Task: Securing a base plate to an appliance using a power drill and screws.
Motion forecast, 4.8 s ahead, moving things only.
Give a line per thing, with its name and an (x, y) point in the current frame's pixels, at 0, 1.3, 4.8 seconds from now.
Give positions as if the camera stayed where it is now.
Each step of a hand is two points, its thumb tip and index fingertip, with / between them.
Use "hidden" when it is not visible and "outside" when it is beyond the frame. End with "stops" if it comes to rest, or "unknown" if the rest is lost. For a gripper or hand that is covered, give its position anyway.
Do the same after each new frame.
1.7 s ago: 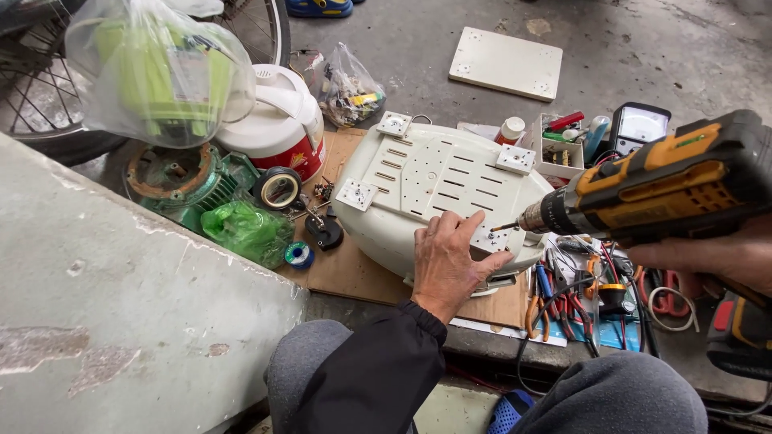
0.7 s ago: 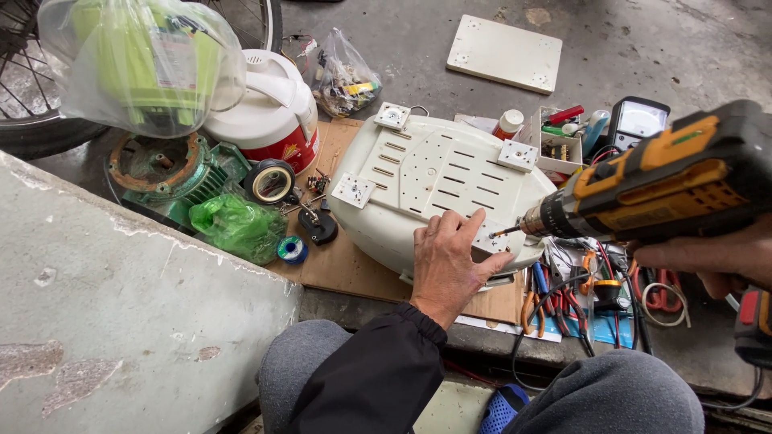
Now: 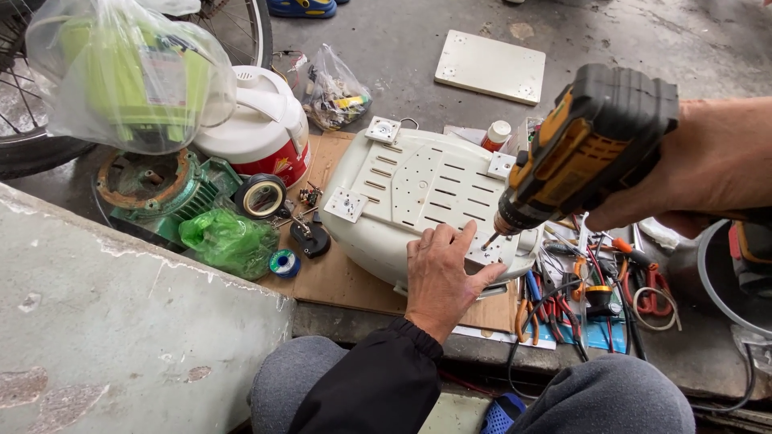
yellow and black cordless drill: (577, 147) (571, 163) outside
right hand: (606, 228)/(579, 205) (600, 235)/(577, 204) outside

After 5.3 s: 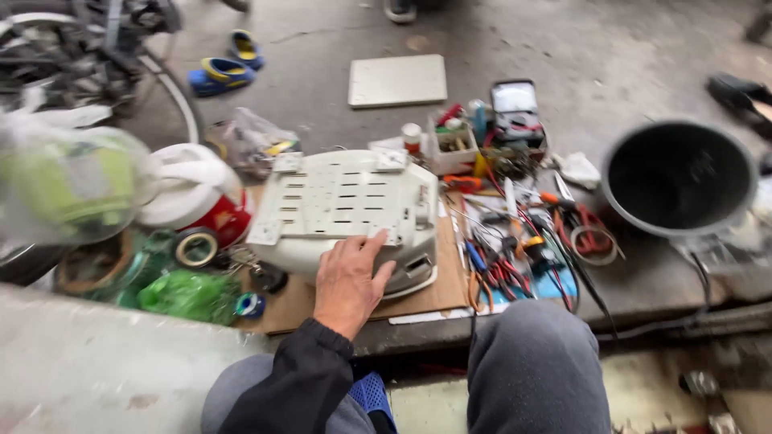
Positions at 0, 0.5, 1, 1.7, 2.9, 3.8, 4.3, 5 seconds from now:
left hand: (392, 268)/(384, 236) (381, 267)/(367, 239) (269, 230)/(243, 214) (285, 221)/(258, 217) (276, 220)/(231, 204) (273, 216)/(239, 207) (274, 217)/(241, 208) (282, 219)/(249, 214)

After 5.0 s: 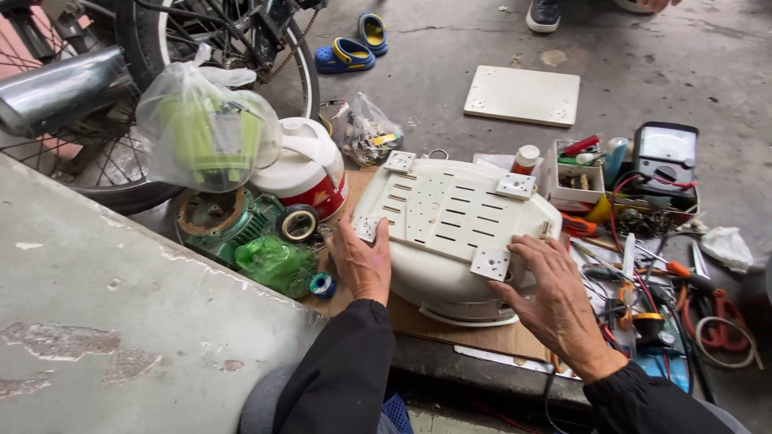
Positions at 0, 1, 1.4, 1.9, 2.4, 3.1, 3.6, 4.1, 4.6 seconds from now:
off-white rice cooker: (454, 231) (451, 234) (450, 241) (445, 242) (441, 243) stops
left hand: (384, 224)/(355, 212) (389, 232)/(353, 219) (400, 276)/(364, 257) (408, 296)/(368, 274) (407, 300)/(369, 276) (405, 298)/(368, 274) (405, 298)/(373, 275) stops
right hand: (492, 289)/(509, 247) (497, 284)/(510, 245) (523, 275)/(537, 240) (519, 274)/(550, 226) (515, 271)/(544, 234) stops

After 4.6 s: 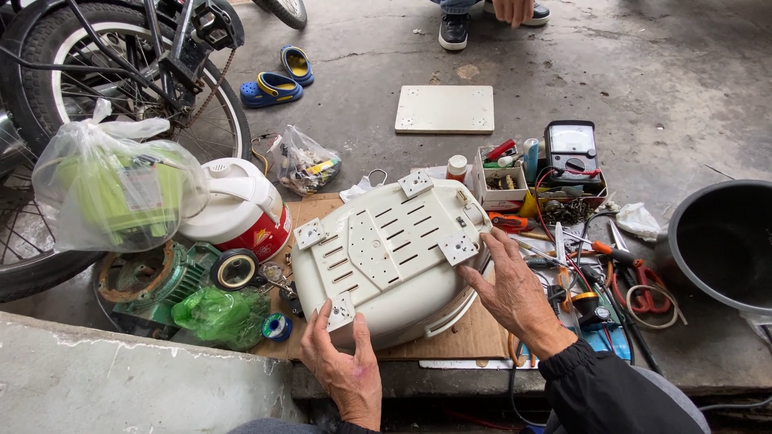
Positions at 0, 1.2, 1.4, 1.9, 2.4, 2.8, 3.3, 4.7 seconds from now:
off-white rice cooker: (390, 256) (392, 259) (394, 259) (401, 259) (403, 255) (403, 257) (404, 249) (397, 250)
left hand: (364, 321)/(330, 304) (364, 324)/(328, 307) (366, 322)/(329, 305) (369, 319)/(331, 302) (367, 329)/(328, 296) (356, 336)/(339, 293) (347, 326)/(320, 286) (352, 324)/(325, 297)
right hand: (463, 273)/(483, 235) (463, 276)/(484, 237) (465, 274)/(486, 237) (468, 274)/(489, 234) (470, 272)/(489, 230) (457, 277)/(464, 221) (359, 321)/(349, 282) (354, 322)/(341, 285)

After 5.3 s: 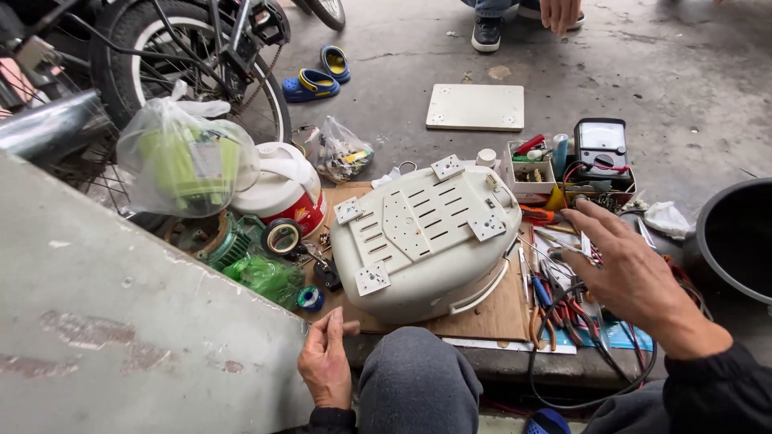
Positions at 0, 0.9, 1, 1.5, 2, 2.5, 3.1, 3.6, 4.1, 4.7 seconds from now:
off-white rice cooker: (425, 239) (425, 239) (425, 239) (425, 239) (425, 239) (425, 239) (425, 239) (421, 226) (415, 251) (415, 251)
left hand: (336, 317)/(342, 315) (460, 299)/(449, 269) (460, 296)/(454, 266) (451, 312)/(446, 300) (449, 310)/(445, 298) (446, 309)/(440, 297) (403, 306)/(361, 307) (373, 224)/(342, 227) (428, 267)/(433, 189) (410, 246)/(415, 220)
right hand: (568, 259)/(567, 210) (556, 281)/(558, 269) (556, 283)/(558, 276) (539, 280)/(537, 273) (536, 277)/(533, 273) (535, 274)/(535, 272) (500, 191)/(501, 179) (543, 200)/(538, 202) (539, 113)/(531, 125) (511, 114)/(530, 121)

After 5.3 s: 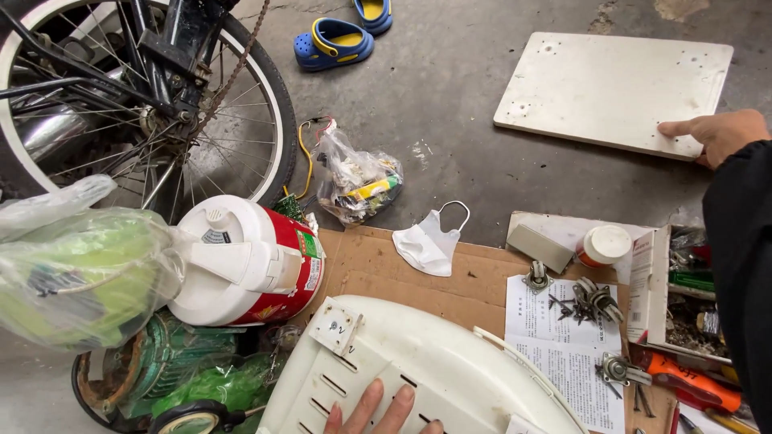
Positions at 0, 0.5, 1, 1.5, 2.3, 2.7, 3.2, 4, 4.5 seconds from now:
white rectangular base plate: (615, 94) (630, 85) (706, 247) outside outside outside outside outside outside
left hand: outside/(432, 403) outside/(447, 425) outside outside outside outside outside outside outside
right hand: (668, 125)/(705, 144) (686, 104)/(684, 110) outside outside outside unknown

